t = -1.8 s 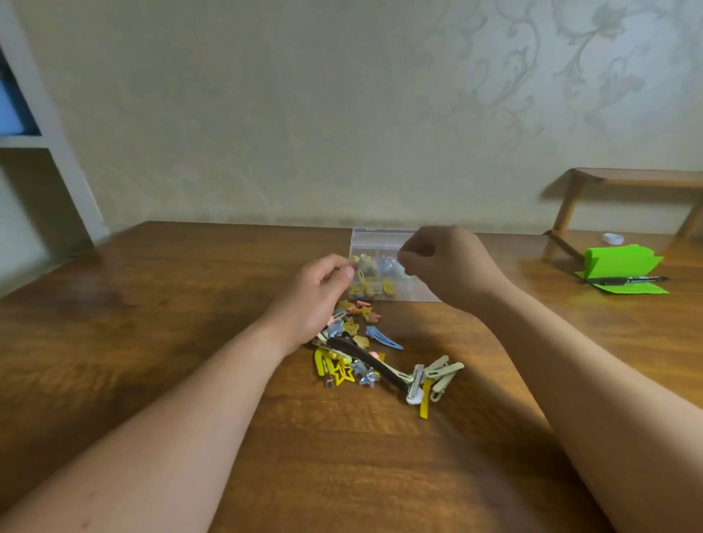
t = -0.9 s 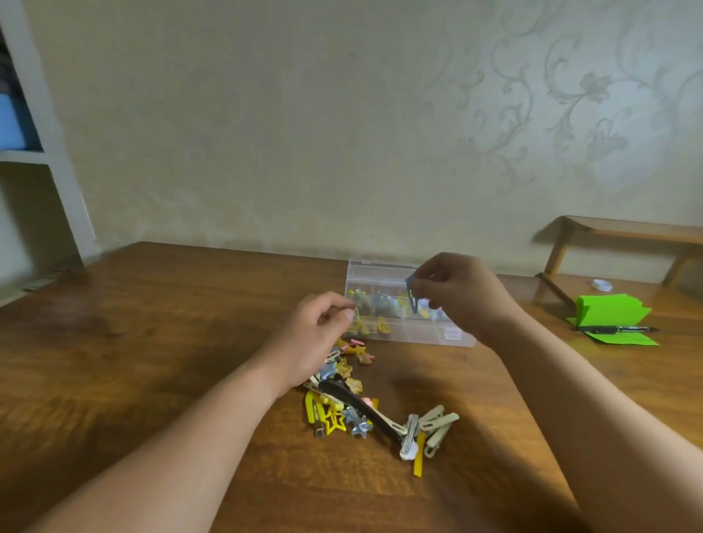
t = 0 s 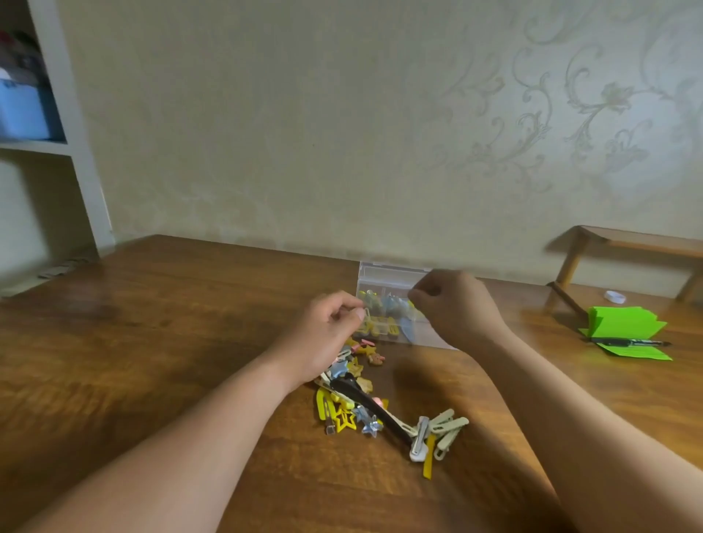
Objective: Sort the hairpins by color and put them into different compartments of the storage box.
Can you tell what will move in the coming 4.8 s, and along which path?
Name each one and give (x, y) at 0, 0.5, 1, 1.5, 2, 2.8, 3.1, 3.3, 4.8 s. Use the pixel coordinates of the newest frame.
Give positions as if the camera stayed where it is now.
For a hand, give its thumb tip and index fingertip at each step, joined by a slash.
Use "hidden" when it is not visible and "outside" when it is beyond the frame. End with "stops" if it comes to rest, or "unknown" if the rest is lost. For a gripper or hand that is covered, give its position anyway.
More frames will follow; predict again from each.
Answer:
cream hair clip: (442, 419) (442, 419) (397, 391) (412, 386) (409, 347) (399, 323) stops
cream hair clip: (450, 425) (450, 425) (392, 395) (393, 387) (393, 387) (393, 387) (393, 387) (393, 387) (418, 320)
right hand: (418, 290)/(414, 295) (413, 373)/(404, 372) (404, 397)/(401, 385) (412, 399)/(399, 388) (421, 338)/(416, 345) (405, 310)/(400, 315) (410, 302)/(402, 308) (380, 360)/(383, 361) (431, 317)/(428, 319)

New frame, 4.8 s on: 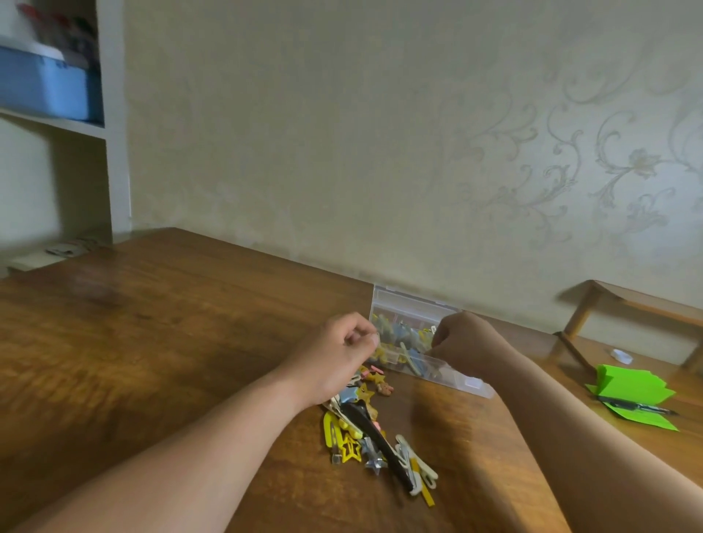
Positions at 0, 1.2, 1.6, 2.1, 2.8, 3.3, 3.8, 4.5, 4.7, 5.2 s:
cream hair clip: (417, 459) (416, 429) (399, 411) (459, 339) hidden hidden hidden hidden hidden hidden
white hair clip: (409, 470) (409, 470) (409, 470) (409, 470) (409, 470) (409, 470) (414, 446) (422, 403) (425, 373) hidden
right hand: (442, 352)/(439, 353) (421, 433)/(410, 411) (421, 407)/(404, 391) (468, 338)/(463, 340) (446, 344)/(443, 351) (409, 426)/(410, 429) (416, 435)/(419, 426) (427, 412)/(420, 406) (428, 391)/(426, 384) (442, 356)/(447, 360)

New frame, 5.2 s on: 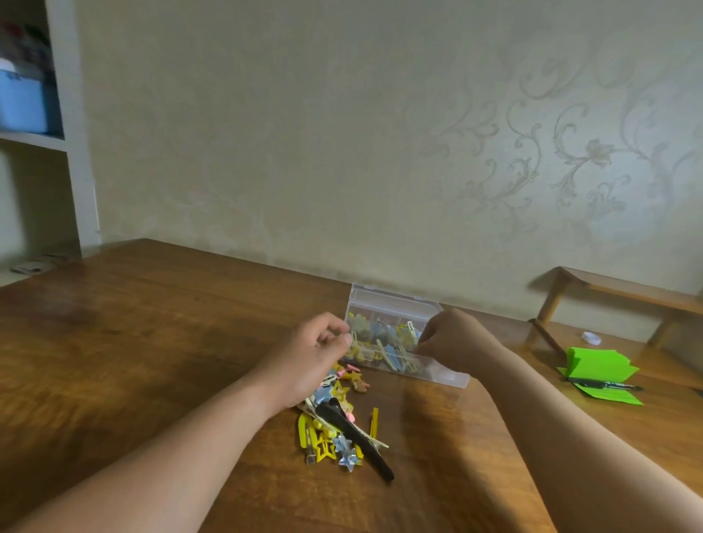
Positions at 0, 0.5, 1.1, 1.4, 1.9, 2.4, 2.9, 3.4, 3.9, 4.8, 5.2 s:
yellow bar hair clip: (375, 423) (375, 423) (390, 432) hidden hidden hidden hidden hidden hidden hidden hidden
cream hair clip with pink ornament: (367, 434) (367, 434) (367, 434) (367, 434) (367, 434) (367, 434) (367, 434) (375, 436) (374, 412) hidden hidden
right hand: (418, 350)/(422, 353) (418, 325)/(412, 330) (392, 433)/(397, 429) (428, 342)/(425, 344) (419, 348)/(421, 350) (406, 330)/(403, 334) (330, 421)/(350, 412) (365, 424)/(358, 415) (376, 408)/(390, 414) (449, 351)/(456, 358) (407, 330)/(400, 335)

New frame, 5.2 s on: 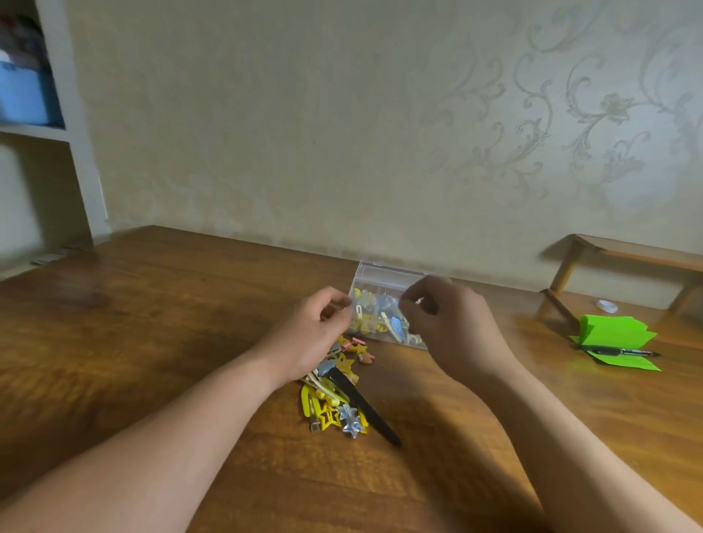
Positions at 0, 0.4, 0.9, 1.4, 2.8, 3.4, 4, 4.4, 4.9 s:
yellow star hair clip: (345, 366) (344, 360) (375, 337) hidden hidden hidden hidden hidden hidden
pink hair clip with brown star: (365, 357) (365, 357) (365, 357) (365, 357) (379, 353) (458, 312) hidden hidden hidden
left hand: (352, 307)/(356, 301) (350, 306)/(354, 301) (348, 304)/(355, 298) (350, 303)/(355, 300) (346, 304)/(353, 298) (345, 308)/(352, 298) (344, 307)/(352, 297) stops
right hand: (410, 301)/(403, 305) (348, 359)/(343, 348) (383, 334)/(381, 331) (475, 326)/(471, 337) (384, 344)/(384, 350) (464, 303)/(459, 304) (441, 292)/(429, 293) (362, 344)/(348, 334) (369, 352)/(365, 350)

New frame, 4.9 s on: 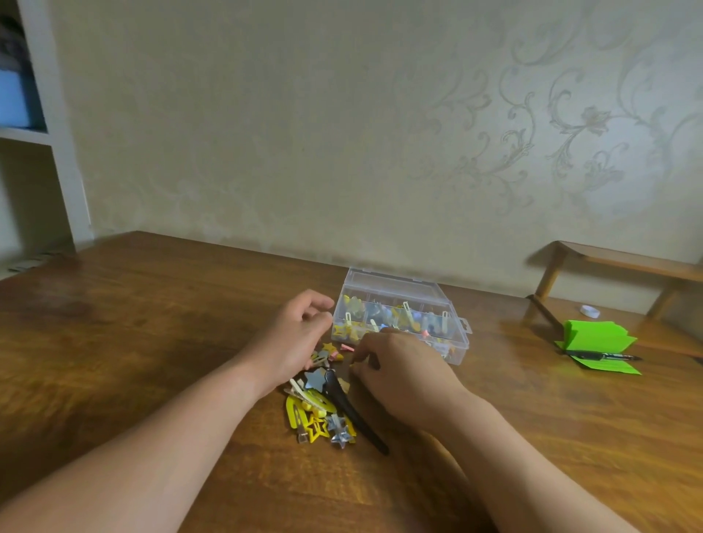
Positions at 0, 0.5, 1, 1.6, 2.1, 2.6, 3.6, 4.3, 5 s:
small gold star hair clip: hidden hidden hidden (370, 380) (382, 405) (383, 406) hidden hidden hidden
left hand: (328, 312)/(338, 301) (329, 316)/(339, 305) (326, 315)/(338, 303) (323, 316)/(335, 302) (306, 315)/(319, 302) (308, 317)/(326, 302) (280, 310)/(290, 295) (282, 331)/(296, 320) (289, 338)/(301, 330)
right hand: (358, 360)/(354, 357) (361, 361)/(360, 354) (347, 361)/(343, 354) (383, 370)/(367, 369) (368, 386)/(377, 381) (363, 380)/(370, 379) outside (440, 303)/(440, 312) (410, 326)/(415, 350)

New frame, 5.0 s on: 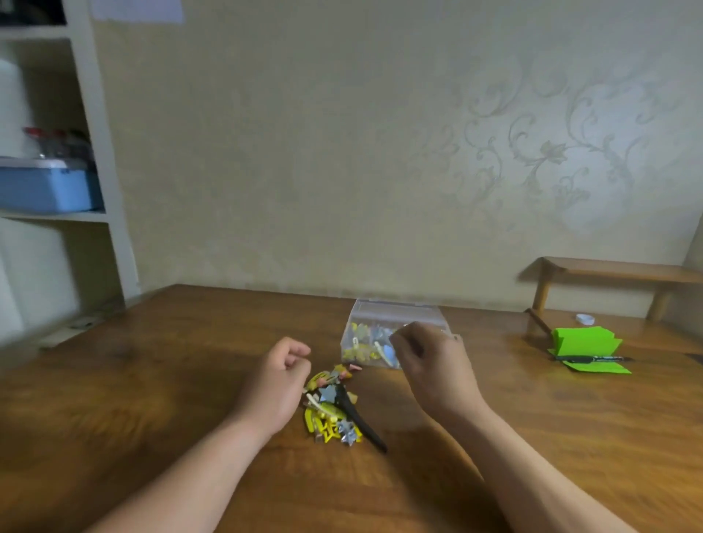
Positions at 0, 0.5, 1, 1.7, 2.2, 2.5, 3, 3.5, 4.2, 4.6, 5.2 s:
beige flower hair clip: (351, 398) (350, 393) (386, 350) (378, 342) hidden hidden hidden hidden hidden hidden hidden
pink ornament hair clip: (323, 381) (323, 381) (323, 381) (323, 381) (323, 381) (323, 381) (328, 379) (334, 376) (420, 349) hidden hidden
left hand: (303, 361)/(312, 355) (308, 362)/(319, 360) (316, 332)/(324, 328) (327, 335)/(337, 329) (328, 335)/(337, 328) (328, 337)/(339, 333) (330, 340)/(338, 335) (328, 343)/(339, 337) (336, 346)/(347, 331) (331, 346)/(344, 337) (330, 344)/(355, 332)
right hand: (399, 343)/(403, 363) (348, 389)/(340, 380) (390, 348)/(387, 347) (382, 337)/(379, 336) (378, 321)/(373, 324) (360, 345)/(353, 350) (341, 371)/(345, 369) (335, 372)/(344, 371) (428, 344)/(427, 348) (417, 329)/(420, 333) (355, 357)/(345, 358)

